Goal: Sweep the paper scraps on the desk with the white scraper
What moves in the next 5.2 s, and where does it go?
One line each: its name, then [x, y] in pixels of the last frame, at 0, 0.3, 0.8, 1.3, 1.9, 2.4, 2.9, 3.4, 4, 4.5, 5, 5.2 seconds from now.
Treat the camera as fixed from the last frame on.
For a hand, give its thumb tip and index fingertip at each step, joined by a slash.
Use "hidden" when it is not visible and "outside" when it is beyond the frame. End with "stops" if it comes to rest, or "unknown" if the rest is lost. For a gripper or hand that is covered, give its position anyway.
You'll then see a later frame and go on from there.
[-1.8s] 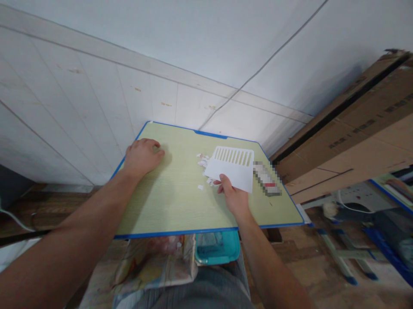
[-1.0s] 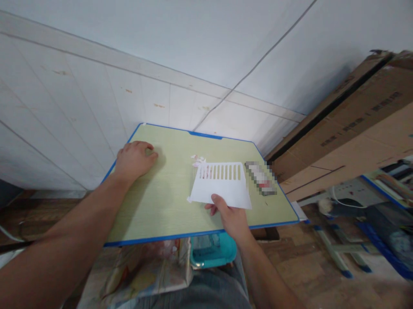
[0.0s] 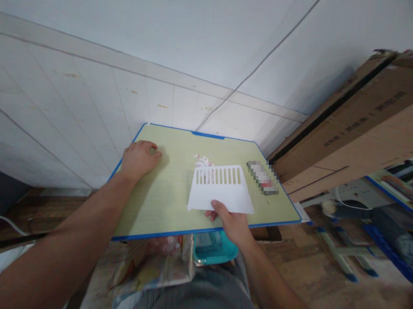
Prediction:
white slotted scraper: [220, 189] [222, 192] [219, 198] [216, 198] [229, 189] [242, 177] [241, 182] [243, 183] [243, 181] [243, 181] [244, 179] [241, 160]
small white paper scrap: [189, 207] [188, 207] [183, 217] [180, 226] hidden hidden hidden hidden hidden hidden hidden hidden
right hand: [212, 198]/[210, 215] [212, 202]/[211, 223] [209, 207]/[208, 226] [207, 209]/[207, 229] [219, 199]/[217, 213] [232, 181]/[230, 191] [233, 188]/[230, 200] [232, 188]/[229, 200] [233, 186]/[231, 195] [234, 185]/[231, 194] [234, 182]/[234, 189] [228, 166]/[227, 173]

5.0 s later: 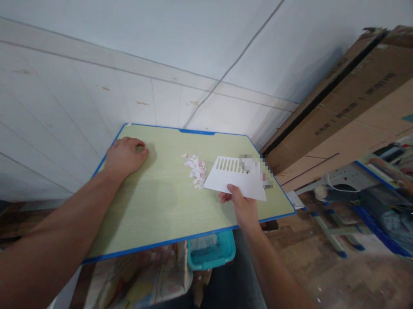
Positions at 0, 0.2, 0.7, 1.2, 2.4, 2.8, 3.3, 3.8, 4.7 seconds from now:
white slotted scraper: [236, 178] [232, 158] [203, 144] [215, 163] [213, 175] [213, 185] [216, 185] [212, 192] [224, 191]
small white paper scrap: hidden hidden hidden hidden [183, 186] [178, 205] [178, 205] [175, 217] hidden
left hand: [145, 148]/[143, 147] [142, 147]/[139, 146] [138, 147]/[136, 146] [142, 145]/[142, 144] [151, 150]/[151, 145] [151, 152]/[152, 148] [135, 165]/[132, 158] [136, 164]/[135, 158] [137, 161]/[131, 155]
right hand: [225, 182]/[226, 189] [218, 165]/[218, 173] [199, 153]/[199, 158] [206, 171]/[206, 182] [203, 184]/[205, 201] [203, 195]/[203, 212] [206, 196]/[205, 207] [201, 207]/[203, 222] [218, 205]/[219, 215]

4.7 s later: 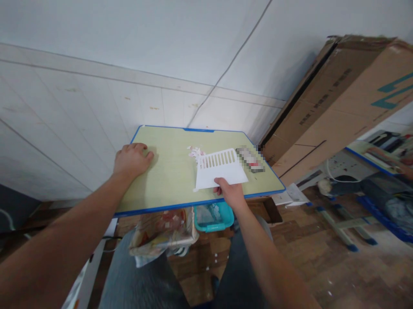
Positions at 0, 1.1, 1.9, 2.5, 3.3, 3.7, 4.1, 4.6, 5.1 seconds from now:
white slotted scraper: [219, 169] [226, 170] [224, 175] [228, 158] [227, 159] [227, 158] [225, 160] [229, 158] [222, 158]
small white paper scrap: [195, 190] [205, 194] [209, 203] hidden hidden hidden hidden hidden hidden
left hand: [150, 152]/[145, 149] [154, 142]/[148, 139] [155, 144]/[150, 142] [152, 139]/[149, 141] stops
right hand: [215, 180]/[217, 188] [223, 179]/[225, 187] [225, 182]/[228, 185] [219, 164]/[219, 173] [218, 165]/[219, 174] [218, 166]/[219, 175] [218, 167]/[220, 176] [218, 163]/[219, 173] [215, 165]/[215, 174]

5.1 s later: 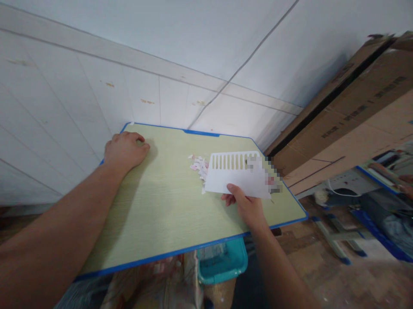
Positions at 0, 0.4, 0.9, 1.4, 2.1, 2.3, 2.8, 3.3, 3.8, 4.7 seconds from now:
white slotted scraper: [237, 174] [239, 175] [250, 182] [252, 185] [246, 193] [254, 194] [256, 203] [254, 201] [256, 194] [242, 184]
small white paper scrap: [203, 191] [206, 196] [215, 200] [217, 211] [222, 228] [223, 228] hidden hidden hidden hidden
left hand: [146, 143]/[142, 142] [146, 144]/[143, 142] [147, 144]/[143, 142] [149, 145]/[143, 141] [167, 152]/[157, 143] [168, 154]/[161, 146] [144, 183]/[133, 167] [140, 183]/[132, 169] stops
right hand: [227, 184]/[226, 195] [230, 185]/[230, 198] [239, 191]/[241, 205] [243, 196]/[246, 214] [244, 203]/[248, 210] [248, 205]/[253, 218] [248, 214]/[251, 224] [249, 213]/[249, 219] [246, 203]/[248, 207] [233, 194]/[236, 201]

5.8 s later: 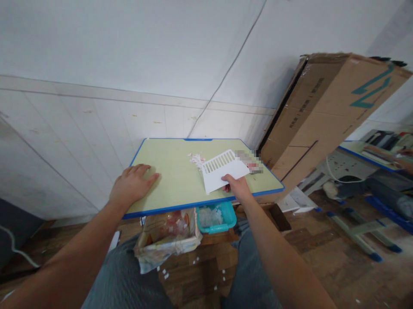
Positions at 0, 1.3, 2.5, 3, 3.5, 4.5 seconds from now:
white slotted scraper: [223, 171] [223, 172] [208, 136] [211, 139] [215, 138] [216, 140]
left hand: [155, 174]/[150, 168] [155, 174]/[149, 168] [159, 153]/[156, 151] stops
right hand: [222, 177]/[225, 179] [224, 178]/[227, 178] [204, 145]/[204, 146] [207, 145]/[207, 146] [211, 145]/[211, 146] [210, 147]/[211, 145]

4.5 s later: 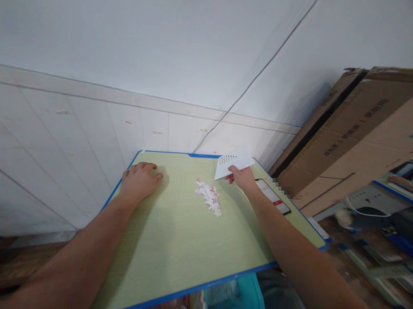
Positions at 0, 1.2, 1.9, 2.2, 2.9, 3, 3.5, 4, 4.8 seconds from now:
white slotted scraper: [234, 162] [206, 167] [216, 179] [215, 178] [219, 189] [220, 187] [218, 189] [217, 189] [215, 195]
right hand: [224, 170]/[226, 168] [202, 177]/[202, 181] [209, 189]/[208, 193] [208, 190]/[208, 193] [213, 202]/[211, 206] [212, 198]/[210, 205] [212, 200]/[211, 207] [210, 200]/[210, 206] [209, 209]/[210, 225]

